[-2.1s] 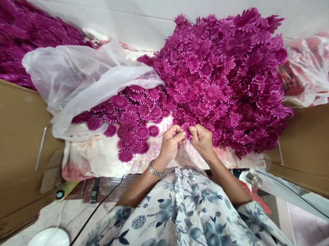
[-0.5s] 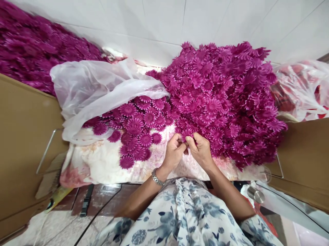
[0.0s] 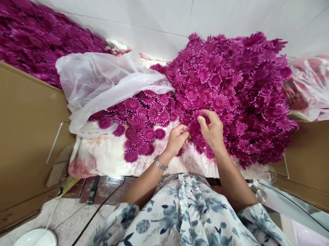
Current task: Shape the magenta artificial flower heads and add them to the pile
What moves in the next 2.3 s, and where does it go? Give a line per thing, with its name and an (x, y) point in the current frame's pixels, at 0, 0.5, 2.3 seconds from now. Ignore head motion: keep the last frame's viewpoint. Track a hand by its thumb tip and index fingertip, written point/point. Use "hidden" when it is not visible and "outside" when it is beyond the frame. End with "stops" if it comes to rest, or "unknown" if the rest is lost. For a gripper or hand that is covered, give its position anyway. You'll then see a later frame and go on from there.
left hand: (189, 135)/(189, 132) (141, 137)/(144, 135) (173, 125)/(176, 127)
right hand: (202, 118)/(202, 115) (178, 152)/(176, 153) (179, 125)/(173, 117)

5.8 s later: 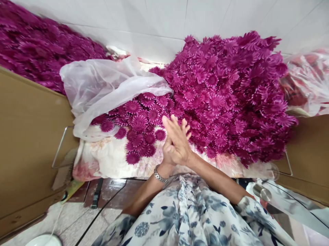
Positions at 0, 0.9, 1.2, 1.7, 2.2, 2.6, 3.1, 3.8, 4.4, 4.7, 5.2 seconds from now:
thick stack of magenta flower heads: hidden (180, 132) (184, 136) (186, 135) (192, 138) (194, 134) (191, 136) (192, 137) (194, 140) (190, 137) (188, 137)
left hand: (171, 132)/(180, 124) (180, 130)/(183, 123) (186, 136)/(188, 126) (184, 133)/(185, 128) (197, 139)/(195, 130) (195, 133)/(194, 125) (190, 134)/(189, 127) (192, 136)/(191, 129) (196, 140)/(196, 130) (190, 136)/(191, 127) (187, 135)/(188, 127)
right hand: (168, 155)/(164, 120) (181, 138)/(183, 132) (187, 137)/(189, 139) (244, 108)/(245, 106) (194, 137)/(195, 140) (208, 130)/(209, 129) (224, 124)/(224, 126) (203, 133)/(201, 135) (196, 139)/(196, 142) (201, 133)/(200, 134) (195, 135)/(192, 136)

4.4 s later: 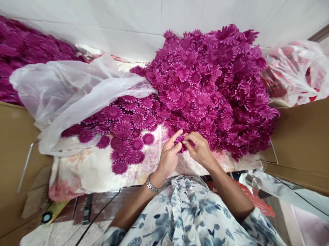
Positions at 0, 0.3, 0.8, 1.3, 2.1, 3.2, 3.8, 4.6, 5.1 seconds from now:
thick stack of magenta flower heads: (181, 142) (177, 140) (174, 140) (172, 139) (174, 139) (171, 141) (176, 142) (184, 143) (177, 144)
left hand: (183, 143)/(182, 131) (177, 139)/(176, 129) (174, 138)/(174, 130) (170, 138)/(171, 130) (173, 140)/(172, 130) (171, 137)/(168, 132) (175, 141)/(176, 133) (184, 140)/(181, 138) (178, 140)/(178, 137)
right hand: (183, 141)/(183, 144) (188, 135)/(187, 136) (181, 137)/(178, 138) (177, 140)/(178, 140) (184, 136)/(184, 138) (242, 160)/(251, 151) (245, 161)/(248, 161) (238, 154)/(237, 153) (193, 128)/(190, 128)

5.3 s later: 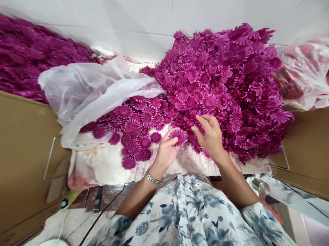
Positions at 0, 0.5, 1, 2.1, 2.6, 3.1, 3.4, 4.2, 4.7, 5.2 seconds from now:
thick stack of magenta flower heads: (178, 137) (180, 140) (182, 138) (188, 139) (188, 139) (187, 136) (187, 138) (184, 137) stops
left hand: (179, 137)/(179, 130) (183, 140)/(182, 131) (182, 137)/(183, 129) (188, 137)/(189, 129) (188, 137)/(191, 127) (185, 133)/(187, 125) (188, 136)/(189, 128) (184, 135)/(185, 127) stops
right hand: (193, 127)/(193, 118) (183, 137)/(180, 139) (186, 137)/(187, 135) (200, 130)/(198, 131) (188, 137)/(187, 140) (214, 120)/(216, 112) (189, 135)/(188, 137) (201, 122)/(200, 122) (184, 137)/(184, 139) (183, 139)/(183, 138)

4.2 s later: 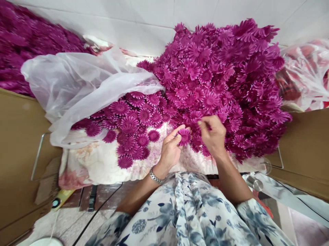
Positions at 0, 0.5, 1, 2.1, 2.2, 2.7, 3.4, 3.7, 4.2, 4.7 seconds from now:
thick stack of magenta flower heads: (184, 137) (184, 138) (184, 139) (180, 137) (183, 136) (184, 139) (184, 140) (183, 139) (190, 138) (189, 135)
left hand: (184, 134)/(185, 126) (185, 137)/(186, 127) (184, 135)/(186, 126) (180, 135)/(180, 126) (180, 134)/(182, 125) (183, 136)/(185, 128) (186, 139)/(187, 129) (183, 136)/(184, 129) (192, 136)/(193, 127) (188, 134)/(190, 125)
right hand: (202, 121)/(200, 121) (184, 136)/(183, 138) (183, 138)/(183, 137) (226, 112)/(231, 104) (215, 118)/(220, 109) (209, 125)/(209, 123) (188, 139)/(186, 139) (224, 121)/(223, 118) (191, 135)/(190, 138) (198, 131)/(199, 127)

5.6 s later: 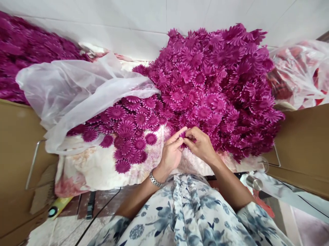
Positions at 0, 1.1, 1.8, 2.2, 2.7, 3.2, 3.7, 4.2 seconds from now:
left hand: (185, 138)/(187, 127) (180, 136)/(181, 128) (181, 139)/(182, 128) (176, 136)/(177, 126) (178, 137)/(179, 128) (178, 136)/(181, 126) (181, 139)/(181, 129) (178, 139)/(178, 126)
right hand: (184, 139)/(185, 140) (204, 120)/(203, 122) (190, 133)/(190, 137) (209, 115)/(215, 106) (186, 134)/(187, 137) (183, 137)/(184, 136) (183, 139)/(183, 143) (180, 141)/(185, 137)

